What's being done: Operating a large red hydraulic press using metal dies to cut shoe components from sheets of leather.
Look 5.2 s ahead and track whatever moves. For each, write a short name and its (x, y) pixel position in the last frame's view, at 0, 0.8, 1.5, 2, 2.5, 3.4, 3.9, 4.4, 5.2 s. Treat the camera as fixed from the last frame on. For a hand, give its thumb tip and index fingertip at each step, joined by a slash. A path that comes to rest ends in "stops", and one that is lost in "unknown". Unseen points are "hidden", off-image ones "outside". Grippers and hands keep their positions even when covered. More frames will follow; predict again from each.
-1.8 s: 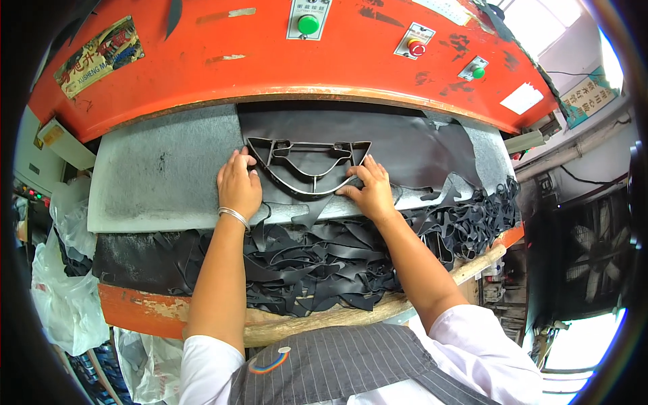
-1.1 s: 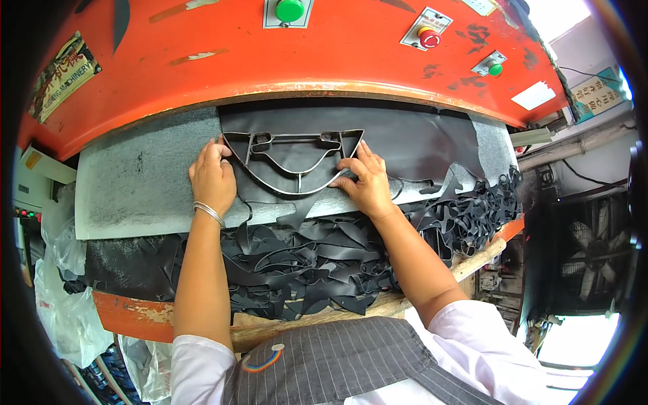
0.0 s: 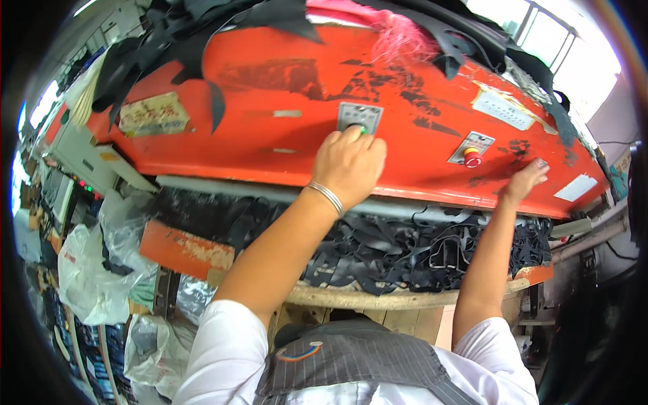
large crescent-shaped metal cutting die: hidden hidden hidden (413, 148) (379, 158) (381, 165) (385, 166) (375, 166) hidden
black leather sheet: (426, 180) (426, 180) (426, 180) (438, 173) (440, 157) stops
sliding press table with cutting board and wooden handle: (349, 228) (377, 170) (371, 217) stops
left hand: (380, 154)/(370, 158) (398, 192)/(389, 193) (411, 218)/(409, 212) (349, 211)/(350, 199) (331, 175)/(329, 160) (324, 175)/(320, 171) (330, 177)/(327, 171) (321, 174)/(317, 167) (352, 171)/(339, 177)
right hand: (535, 159)/(542, 165) (428, 207)/(431, 190) (404, 190)/(401, 186) (439, 123)/(441, 118) (406, 152)/(410, 153) (416, 193)/(422, 167) (421, 197)/(429, 171) (413, 193)/(420, 166) (463, 142)/(466, 129)

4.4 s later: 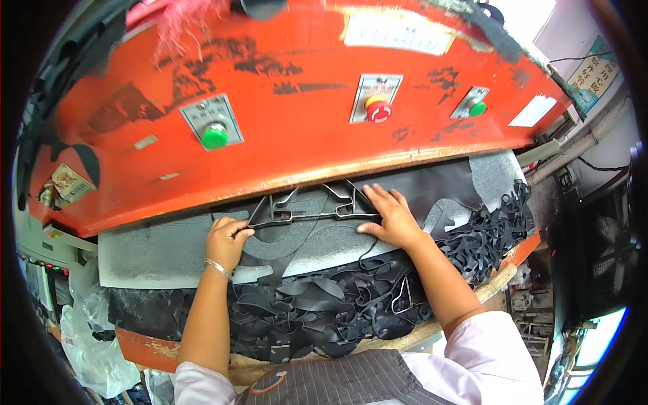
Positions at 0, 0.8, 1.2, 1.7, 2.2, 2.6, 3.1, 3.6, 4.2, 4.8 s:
large crescent-shaped metal cutting die: (312, 206) hidden hidden (327, 188) (377, 199) (395, 205) (309, 272) (486, 247) (497, 229) (419, 210)
black leather sheet: (405, 187) (405, 187) (405, 187) (405, 187) (405, 187) (405, 187) (405, 187) (405, 187) (375, 203) (362, 207)
sliding press table with cutting board and wooden handle: (319, 273) (319, 273) (310, 199) (306, 239) (344, 273) stops
left hand: (250, 235)/(244, 228) (266, 238)/(256, 247) (337, 249)/(332, 253) (351, 279)/(337, 284) (350, 188)/(345, 179) (363, 199)/(367, 179) (260, 300)/(259, 302) (418, 285)/(417, 270) (396, 235)/(396, 231) (393, 247)/(388, 233)
right hand: (365, 225)/(366, 191) (412, 148)/(413, 128) (371, 259)/(367, 244) (407, 256)/(399, 235) (472, 238)/(483, 215) (472, 230)/(485, 205) (407, 357)/(406, 287) (476, 267)/(477, 230) (466, 280)/(476, 246) (426, 257)/(428, 222)

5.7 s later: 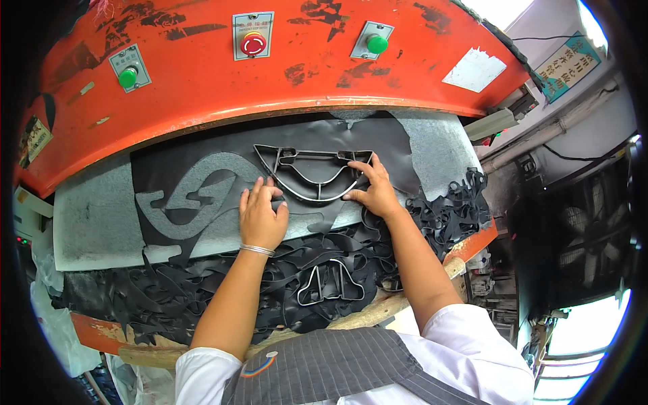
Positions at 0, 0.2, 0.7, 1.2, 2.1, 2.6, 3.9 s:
large crescent-shaped metal cutting die: (316, 172) (319, 176) (316, 180) (325, 192) (312, 169) (306, 158) (331, 159)
sliding press table with cutting board and wooden handle: (283, 245) (283, 245) (283, 245) (283, 245) (283, 217) (290, 225) (308, 239)
left hand: (282, 205)/(275, 194) (284, 210)/(279, 199) (283, 220)/(278, 209) (131, 193)/(141, 194) (269, 293)/(264, 291) (285, 233)/(281, 223) (263, 195)/(257, 187)
right hand: (345, 199)/(351, 163) (354, 201)/(359, 169) (352, 206)/(361, 177) (404, 142)/(418, 129) (349, 279)/(349, 265) (277, 199)/(266, 191) (366, 183)/(371, 156)

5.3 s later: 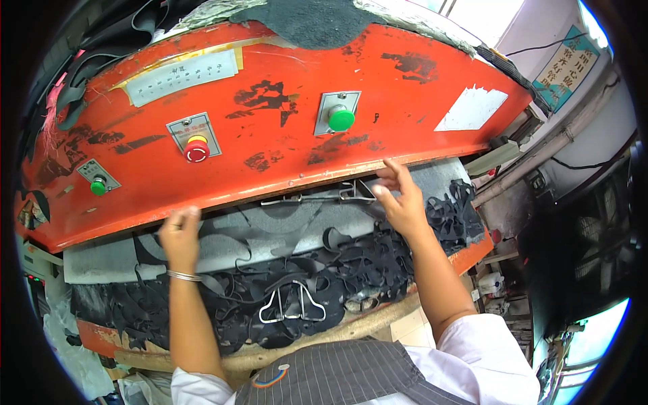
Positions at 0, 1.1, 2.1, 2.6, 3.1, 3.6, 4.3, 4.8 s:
large crescent-shaped metal cutting die: (324, 194) hidden (331, 182) (410, 239) (347, 260) (261, 363) (267, 367) hidden
black leather sheet: (273, 218) hidden (263, 175) (277, 173) stops
sliding press table with cutting board and wooden handle: (283, 261) (290, 250) (228, 362) stops
bunch of cut black leather pieces: hidden hidden hidden hidden (342, 283) (269, 365) outside outside
left hand: (193, 210)/(194, 211) (271, 317)/(266, 314) (251, 186)/(249, 172) (306, 195)/(321, 214) (340, 275)/(355, 262) (287, 371)/(288, 348) outside/(320, 403) outside
right hand: (370, 190)/(386, 161) (335, 309)/(331, 293) (352, 211)/(366, 173) (423, 236)/(437, 205) (376, 252)/(349, 240) (327, 373)/(295, 359) (303, 365)/(278, 346) (240, 277)/(224, 242)

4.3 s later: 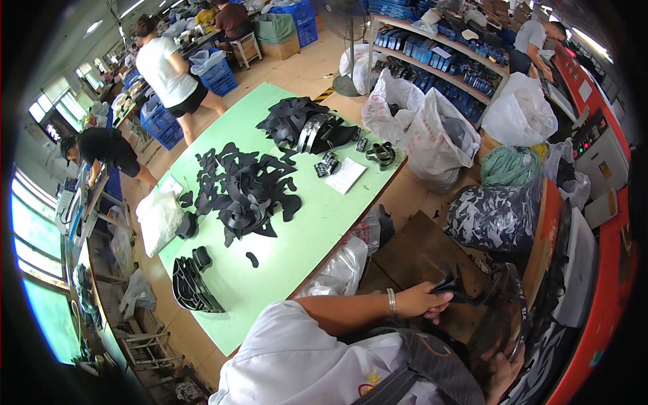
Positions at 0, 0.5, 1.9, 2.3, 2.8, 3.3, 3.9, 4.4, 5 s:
large crescent-shaped metal cutting die: (503, 319) hidden hidden hidden hidden hidden (547, 319) stops
small bell-shaped metal cutting die: hidden hidden (519, 373) outside outside outside hidden hidden outside
sliding press table with cutting board and wooden handle: (547, 304) (547, 304) (547, 304) (547, 304) (547, 304) (547, 304) (547, 304) (495, 373) (488, 379)
bunch of cut black leather pieces: (458, 289) (284, 161) hidden hidden hidden hidden hidden hidden hidden
left hand: (453, 296)/(437, 309) (288, 149)/(297, 146) (514, 349)/(524, 346) (491, 400)/(498, 402) (492, 392)/(500, 393) (486, 397)/(494, 398) (603, 274)/(598, 273) (459, 345)/(461, 343) (476, 349)/(477, 339)
right hand: (504, 355)/(508, 341) (527, 340)/(541, 344) (495, 366)/(510, 373) (477, 402)/outside (471, 401)/outside outside outside (407, 377)/(416, 388) outside

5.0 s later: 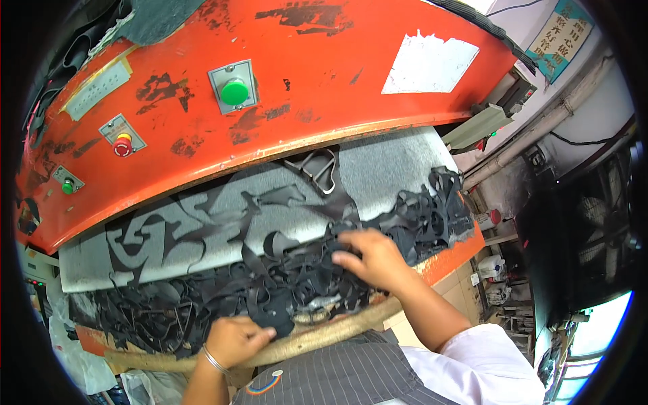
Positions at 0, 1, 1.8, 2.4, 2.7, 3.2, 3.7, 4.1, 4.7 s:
small bell-shaped metal cutting die: (316, 169) (325, 157) (332, 152) hidden hidden hidden (311, 148) (313, 154) (389, 134)
sliding press table with cutting board and wooden handle: (273, 258) (266, 257) (266, 257) (266, 257) (266, 257) (253, 261) (261, 270) (252, 279) (237, 275)
left hand: (269, 334)/(261, 336) (296, 192)/(291, 171) unknown
right hand: (337, 259)/(344, 238) (344, 183)/(349, 171) (351, 174)/(355, 150) (266, 113)/(284, 84) (299, 127)/(318, 102) (319, 158)/(328, 148) (307, 170)/(309, 131) (311, 176)/(311, 143) (395, 103)/(386, 111)

